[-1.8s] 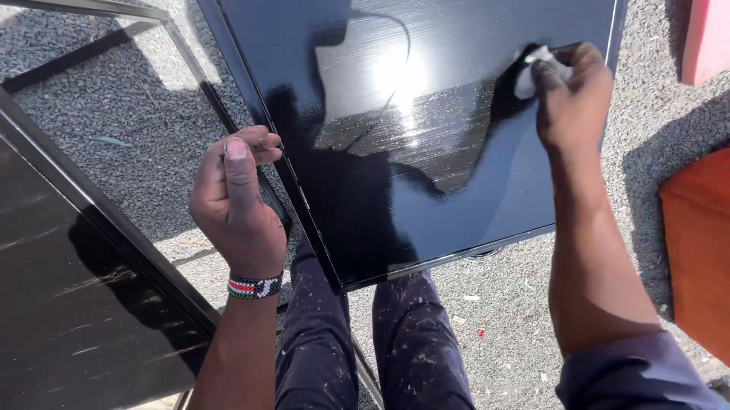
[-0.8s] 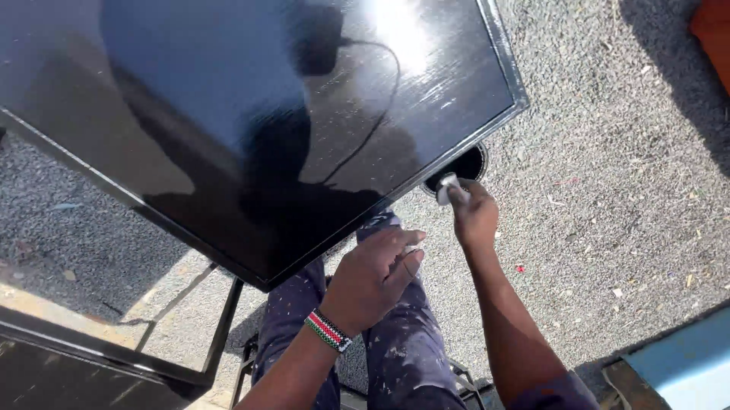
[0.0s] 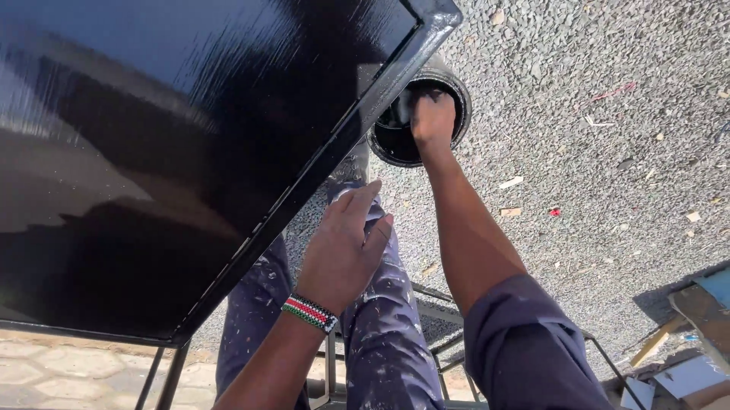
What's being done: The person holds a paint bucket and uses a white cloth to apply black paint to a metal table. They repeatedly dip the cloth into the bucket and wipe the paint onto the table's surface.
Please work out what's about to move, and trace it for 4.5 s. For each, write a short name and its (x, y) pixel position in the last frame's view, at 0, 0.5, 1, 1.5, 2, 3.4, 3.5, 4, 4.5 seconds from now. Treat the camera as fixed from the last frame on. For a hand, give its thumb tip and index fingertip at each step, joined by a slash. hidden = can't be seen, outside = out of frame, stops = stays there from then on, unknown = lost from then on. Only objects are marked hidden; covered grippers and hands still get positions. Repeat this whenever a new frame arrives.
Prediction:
paint-stained white cloth: (413, 105) (397, 128) (400, 123) (391, 127) (485, 152) hidden hidden outside hidden
left hand: (388, 215)/(380, 182) (379, 219)/(373, 185) (383, 218)/(377, 188) (384, 230)/(379, 194) (10, 319)/(94, 253) outside outside outside outside
right hand: (420, 104)/(420, 110) (400, 126)/(405, 123) (405, 118)/(409, 120) (397, 117)/(395, 119) (511, 159)/(478, 130) unknown

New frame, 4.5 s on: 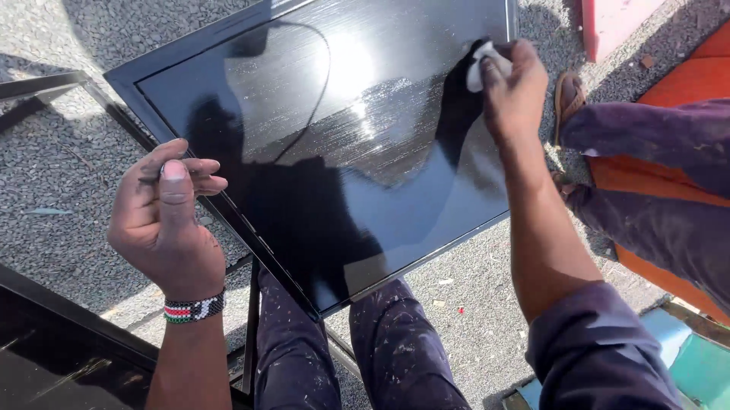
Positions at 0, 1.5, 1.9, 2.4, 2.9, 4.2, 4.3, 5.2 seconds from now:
paint-stained white cloth: (484, 66) (241, 200) (467, 251) (430, 224) (421, 214) (507, 263) (520, 268) (312, 99)
left hand: (171, 166)/(181, 149) (155, 235)/(168, 210) (429, 267)/(432, 257) (468, 279)/(459, 261) (442, 266)/(431, 244) (473, 286)/(468, 287) (450, 271)/(452, 277) (118, 177)/(141, 157)
right hand: (489, 64)/(490, 62) (247, 197)/(257, 188) (473, 251)/(469, 252) (431, 226)/(434, 224) (422, 217)/(419, 220) (514, 263)/(492, 259) (527, 269)/(505, 255) (312, 98)/(318, 93)

